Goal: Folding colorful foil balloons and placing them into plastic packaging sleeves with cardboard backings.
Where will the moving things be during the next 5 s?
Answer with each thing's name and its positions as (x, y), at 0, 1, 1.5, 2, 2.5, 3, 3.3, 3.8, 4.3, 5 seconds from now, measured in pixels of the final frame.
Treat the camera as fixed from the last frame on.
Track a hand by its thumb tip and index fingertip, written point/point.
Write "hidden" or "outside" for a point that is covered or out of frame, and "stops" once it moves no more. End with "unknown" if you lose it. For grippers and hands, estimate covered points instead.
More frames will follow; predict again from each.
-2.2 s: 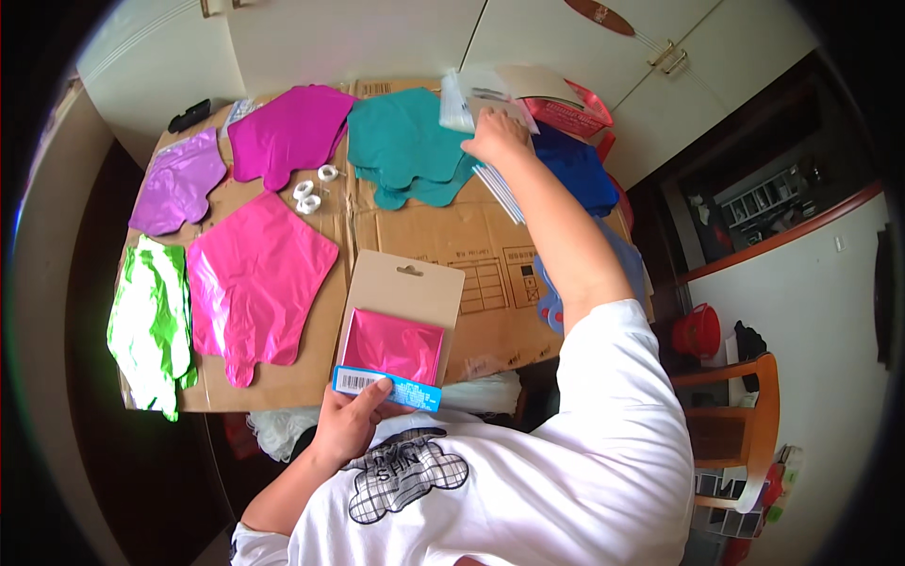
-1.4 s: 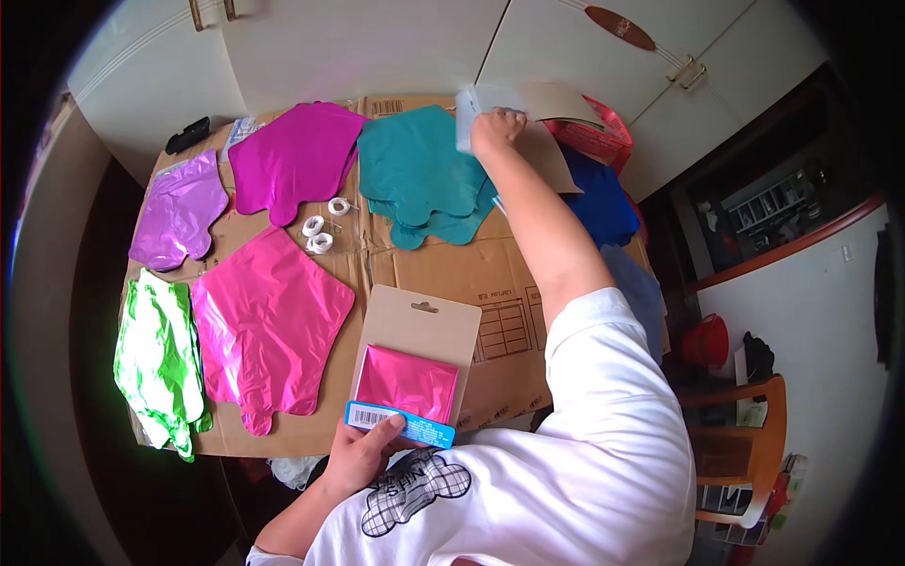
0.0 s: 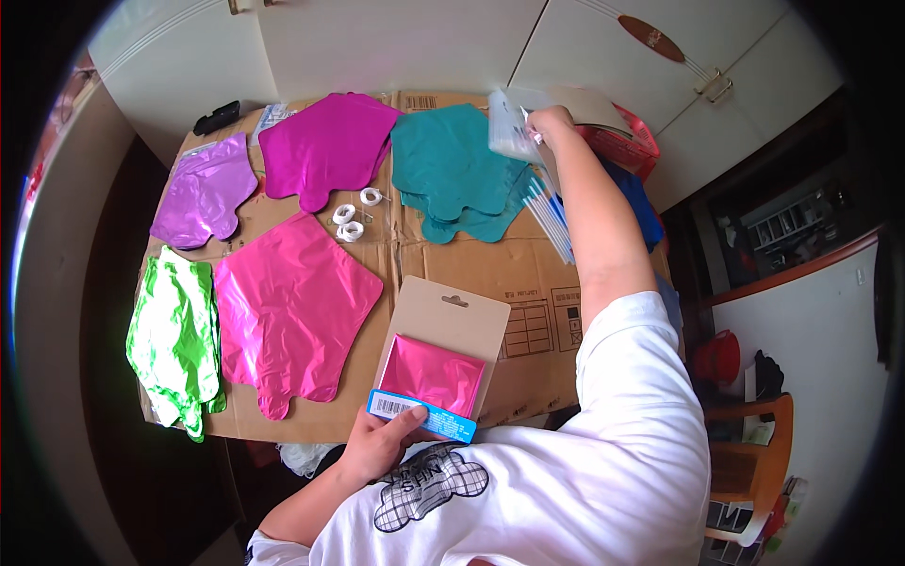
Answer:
cardboard backing with folded pink foil balloon: (440, 359) (429, 362) (401, 428) (414, 427) (473, 428) (515, 425) (566, 414) (496, 451) (495, 447) (497, 430)
clear plastic packaging sleeve: (515, 125) (558, 157) (497, 361) (483, 439) hidden hidden hidden (490, 407) (490, 403) (482, 401)
left hand: (420, 408)/(434, 397) (407, 413)/(421, 408) (386, 469)/(402, 469) (404, 469)/(418, 466) (454, 471)/(465, 465) (494, 475)/(496, 471) (465, 462)/(468, 455) (452, 386)/(446, 379) (445, 389)/(438, 385) (443, 390)/(441, 386)
right hand: (528, 125)/(532, 125) (599, 128)/(589, 124) (524, 347)/(535, 330) (500, 435)/(510, 420) (475, 465)/(467, 455) (523, 459)/(510, 456) (579, 436)/(567, 417) (529, 453)/(513, 448) (525, 446)/(512, 446) (523, 437)/(509, 425)

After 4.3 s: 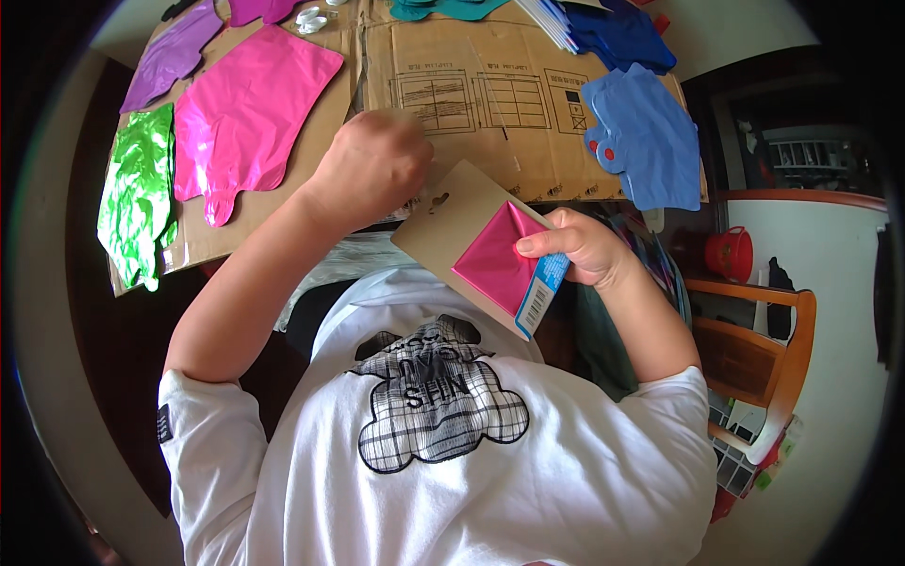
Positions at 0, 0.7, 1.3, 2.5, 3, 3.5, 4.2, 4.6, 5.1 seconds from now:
cardboard backing with folded pink foil balloon: (484, 246) (484, 219) (466, 223) (450, 233) (441, 227) (421, 216) (414, 184) (414, 183) (408, 172)
clear plastic packaging sleeve: (464, 149) (451, 139) (442, 166) (432, 182) (424, 185) (415, 190) (409, 169) (409, 168) (403, 162)
left hand: (417, 168)/(407, 162) (413, 165)/(409, 158) (408, 218)/(413, 204) (402, 233)/(402, 221) (390, 225)/(387, 216) (419, 255)/(427, 241) (362, 218)/(409, 219) (409, 224)/(430, 211) (397, 237)/(416, 218)
right hand: (522, 242)/(506, 248) (518, 225)/(501, 217) (488, 238)/(477, 232) (472, 241)/(464, 225) (469, 233)/(462, 220) (447, 224)/(450, 221) (459, 242)/(444, 215) (454, 236)/(440, 212) (450, 232)/(435, 204)

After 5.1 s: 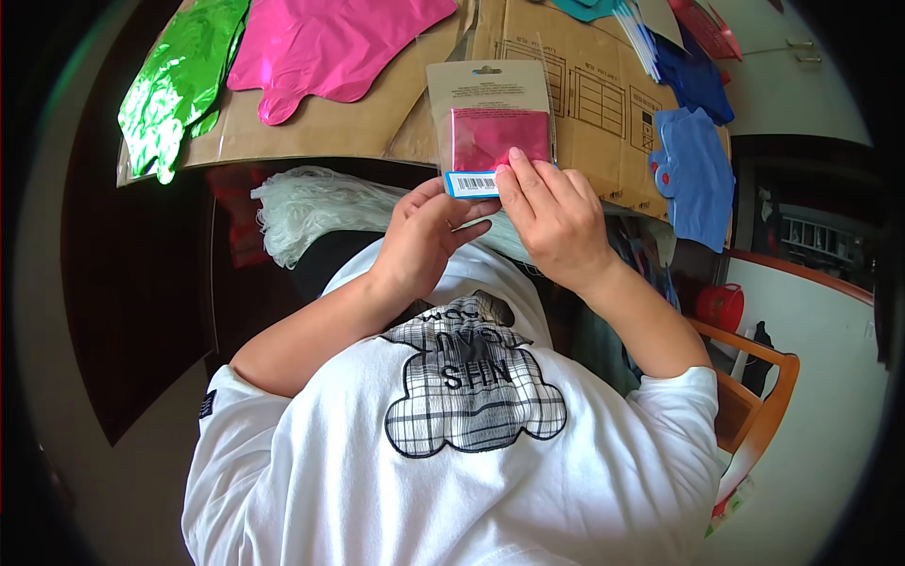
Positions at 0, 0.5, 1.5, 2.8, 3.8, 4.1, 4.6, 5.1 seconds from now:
left hand: (461, 192)/(484, 179) (457, 174)/(479, 174) (469, 158)/(479, 169) (449, 169)/(475, 174) (438, 151)/(462, 177) (438, 168)/(451, 176) (451, 164)/(460, 182) (457, 178)/(462, 190)
right hand: (518, 201)/(513, 170) (515, 197)/(512, 161) (513, 203)/(511, 167) (526, 193)/(514, 155) (526, 192)/(513, 157) (530, 195)/(517, 160) stops

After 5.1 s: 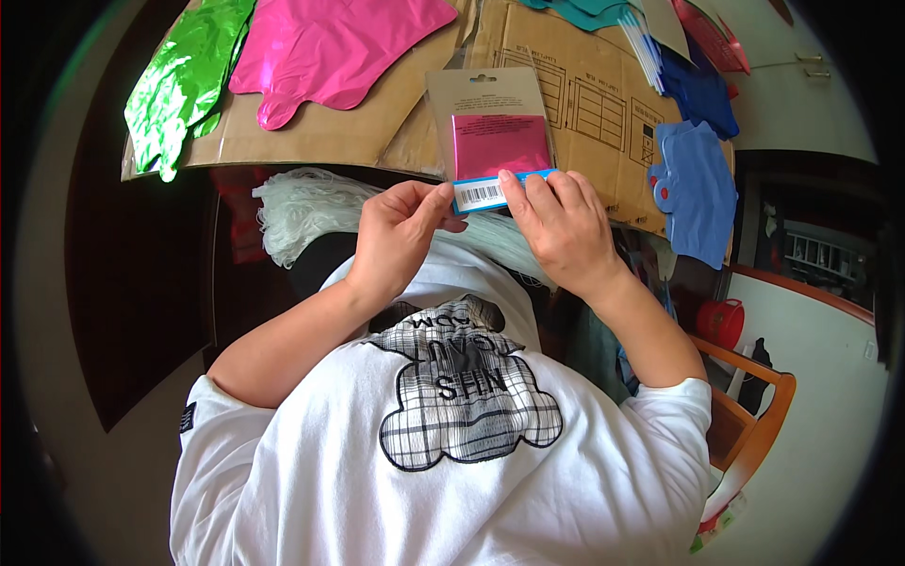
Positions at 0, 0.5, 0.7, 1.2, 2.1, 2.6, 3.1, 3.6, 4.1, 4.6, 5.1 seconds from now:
cardboard backing with folded pink foil balloon: (495, 140) (484, 125) (489, 129) (492, 132) (512, 167) (515, 170) (500, 172) (507, 164) (507, 152) (512, 148) (513, 145)
clear plastic packaging sleeve: (492, 134) (484, 121) (489, 125) (492, 129) (513, 164) (516, 167) (501, 169) (508, 162) (507, 150) (512, 146) (513, 145)
left hand: (450, 188)/(456, 200) (449, 185)/(457, 186) (448, 184)/(443, 192) (453, 183)/(447, 187) (449, 216)/(459, 219) (472, 231)/(478, 238) (506, 79)/(492, 82) (508, 74)/(502, 88) (503, 51)/(506, 72) (501, 56)/(506, 65) (504, 43)/(511, 65)
right hand: (527, 211)/(514, 173) (501, 199)/(497, 155) (502, 199)/(523, 163) (547, 203)/(555, 200) (533, 240)/(518, 229) (538, 240)/(527, 226) (541, 241)/(529, 228) (549, 231)/(540, 216) (556, 218)/(543, 204) stops

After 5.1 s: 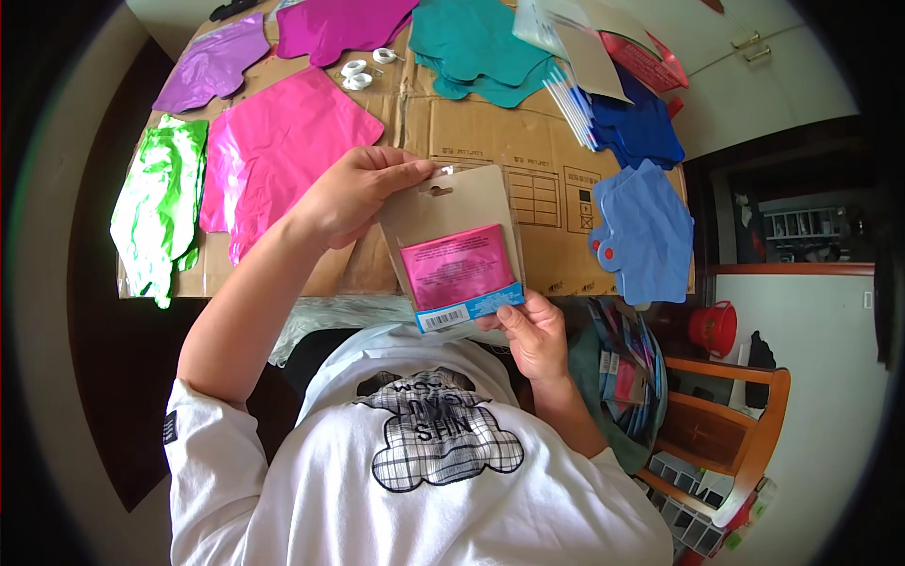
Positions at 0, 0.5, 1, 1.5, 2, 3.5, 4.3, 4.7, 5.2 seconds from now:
cardboard backing with folded pink foil balloon: (452, 250) (455, 248) (465, 245) (474, 224) (475, 222) (463, 193) (463, 193) (463, 193) (468, 201)
clear plastic packaging sleeve: (452, 250) (455, 248) (465, 248) (474, 225) (474, 223) (461, 198) (461, 198) (461, 198) (467, 206)
white plastic straw: hidden hidden hidden hidden hidden (567, 111) (556, 107) (539, 268) (516, 291)
left hand: (425, 161)/(437, 177) (436, 164)/(438, 173) (434, 176)/(442, 183) (464, 306)/(452, 229) (449, 301)/(437, 229) (459, 258)/(466, 222) (467, 252)/(464, 240) (466, 249)/(473, 241) (474, 249)/(478, 242)
right hand: (502, 306)/(493, 292) (504, 304)/(496, 290) (512, 303)/(503, 292) (513, 291)/(507, 278) (503, 298)/(497, 286) (579, 146)/(589, 146) (577, 127)/(581, 130) (569, 296)/(575, 290) (560, 320)/(569, 315)

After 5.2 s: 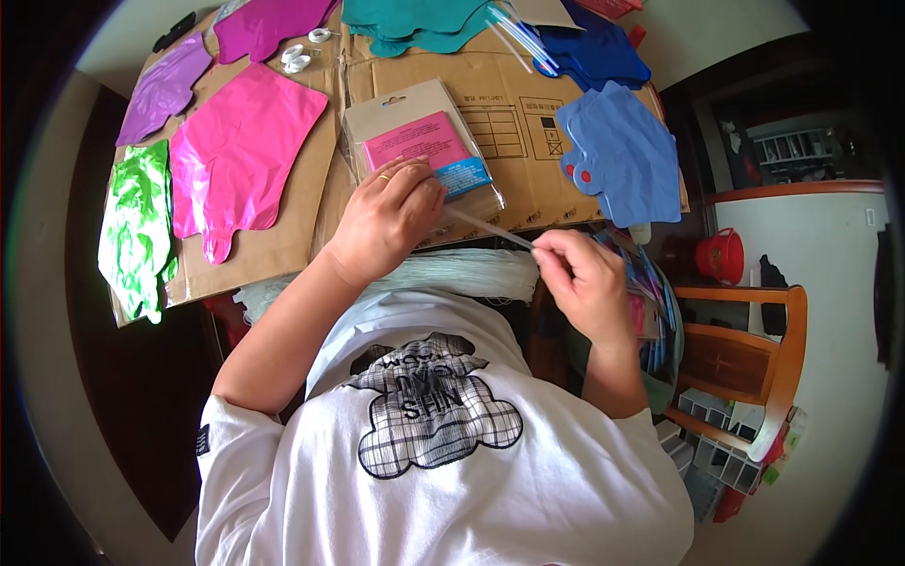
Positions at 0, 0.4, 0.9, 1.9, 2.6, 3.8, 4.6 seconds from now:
cardboard backing with folded pink foil balloon: (417, 144) (420, 144) (412, 142) (417, 141) (414, 144) (434, 166) (436, 165)
clear plastic packaging sleeve: (420, 151) (422, 152) (413, 149) (419, 149) (416, 151) (434, 171) (436, 170)
white plastic straw: (488, 226) (487, 173) (465, 147) (467, 128) (462, 131) (478, 154) (480, 154)
left hand: (435, 191)/(436, 183) (443, 193)/(444, 182) (439, 198)/(440, 188) (442, 196)/(445, 184) (442, 200)/(443, 190) (436, 232)/(455, 222) (440, 232)/(455, 221)
right hand: (541, 249)/(549, 241) (512, 221)/(517, 221) (498, 219)/(488, 185) (490, 182)/(489, 151) (488, 193)/(486, 178) (509, 237)/(512, 224) (513, 236)/(522, 229)

